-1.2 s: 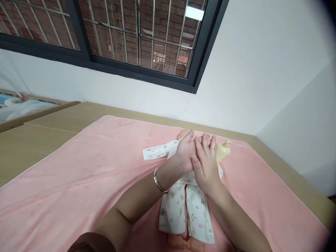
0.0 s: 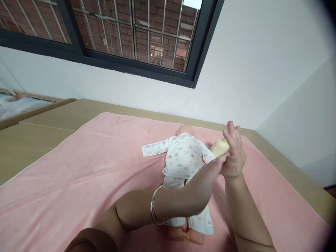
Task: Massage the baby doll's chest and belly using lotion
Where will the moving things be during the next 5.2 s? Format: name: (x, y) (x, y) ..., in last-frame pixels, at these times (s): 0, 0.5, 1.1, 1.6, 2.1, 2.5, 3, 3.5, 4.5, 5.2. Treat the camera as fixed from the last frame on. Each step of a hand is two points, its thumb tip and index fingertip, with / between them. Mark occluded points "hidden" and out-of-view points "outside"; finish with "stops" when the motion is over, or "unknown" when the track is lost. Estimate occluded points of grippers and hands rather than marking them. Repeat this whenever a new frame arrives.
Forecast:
left hand: (222, 157)/(238, 155) (180, 128)/(184, 131) (180, 134)/(184, 136) (180, 134)/(184, 136) (183, 138)/(186, 137) (184, 142)/(184, 136) (184, 142)/(184, 142) (185, 142)/(186, 141) stops
right hand: (228, 149)/(220, 128) (186, 145)/(184, 136) (185, 147)/(180, 140) (184, 147)/(183, 138) (192, 141)/(190, 139) (191, 143)/(191, 136) (192, 143)/(190, 144) (192, 143)/(188, 140) (192, 144)/(191, 140) (191, 143)/(191, 142)

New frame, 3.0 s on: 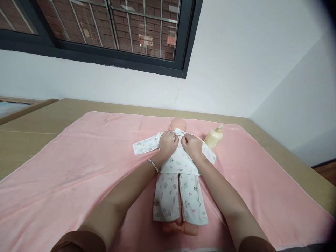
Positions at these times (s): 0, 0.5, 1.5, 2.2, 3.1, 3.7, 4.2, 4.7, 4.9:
right hand: (184, 137)/(183, 138) (184, 137)/(180, 134) (184, 137)/(183, 134) (183, 137)/(183, 136) (182, 137)/(183, 131) (183, 138)/(182, 130) (183, 138)/(182, 138) (183, 138)/(180, 134) (183, 138)/(181, 137)

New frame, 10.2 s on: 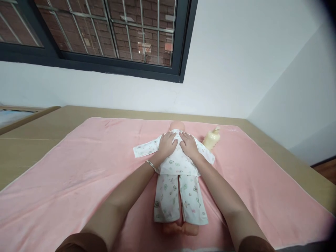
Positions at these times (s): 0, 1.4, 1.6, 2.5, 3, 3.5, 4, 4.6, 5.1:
left hand: (175, 140)/(176, 134) (172, 139)/(172, 138) (172, 140)/(172, 137) (172, 139)/(173, 134) (170, 139)/(173, 134) (171, 139)/(173, 134) (174, 138)/(175, 134) (204, 135)/(210, 139) (204, 130)/(213, 133)
right hand: (182, 142)/(178, 134) (183, 142)/(181, 138) (182, 142)/(180, 137) (180, 141)/(180, 130) (175, 143)/(174, 136) (179, 140)/(177, 132) (183, 137)/(181, 128) (225, 132)/(222, 122) (217, 135)/(210, 129)

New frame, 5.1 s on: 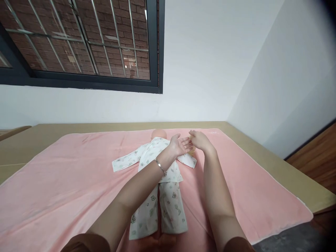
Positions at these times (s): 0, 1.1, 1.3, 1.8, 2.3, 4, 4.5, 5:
left hand: (181, 135)/(190, 137) (137, 135)/(156, 133) (130, 133)/(152, 132) (149, 140)/(172, 139) (168, 150)/(186, 149) (145, 134)/(152, 133) (147, 139)/(150, 138) (146, 140)/(150, 141)
right hand: (193, 139)/(187, 134) (117, 195)/(124, 147) (110, 221)/(111, 167) (116, 227)/(104, 182) (150, 161)/(146, 135) (145, 152)/(144, 137) (154, 150)/(154, 143) (151, 155)/(148, 149)

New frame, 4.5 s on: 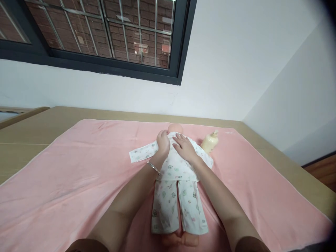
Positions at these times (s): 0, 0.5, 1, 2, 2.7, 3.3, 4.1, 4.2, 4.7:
left hand: (166, 133)/(169, 132) (165, 134)/(169, 134) (168, 134)/(171, 136) (171, 141)/(172, 138) (174, 142)/(174, 138) (173, 143)/(174, 141) (173, 143)/(174, 142) (173, 143)/(174, 141) (174, 143)/(174, 138)
right hand: (173, 144)/(172, 138) (170, 150)/(167, 143) (170, 150)/(170, 141) (180, 142)/(184, 140) (179, 143)/(176, 138) (179, 143)/(179, 143) (179, 143)/(176, 137) stops

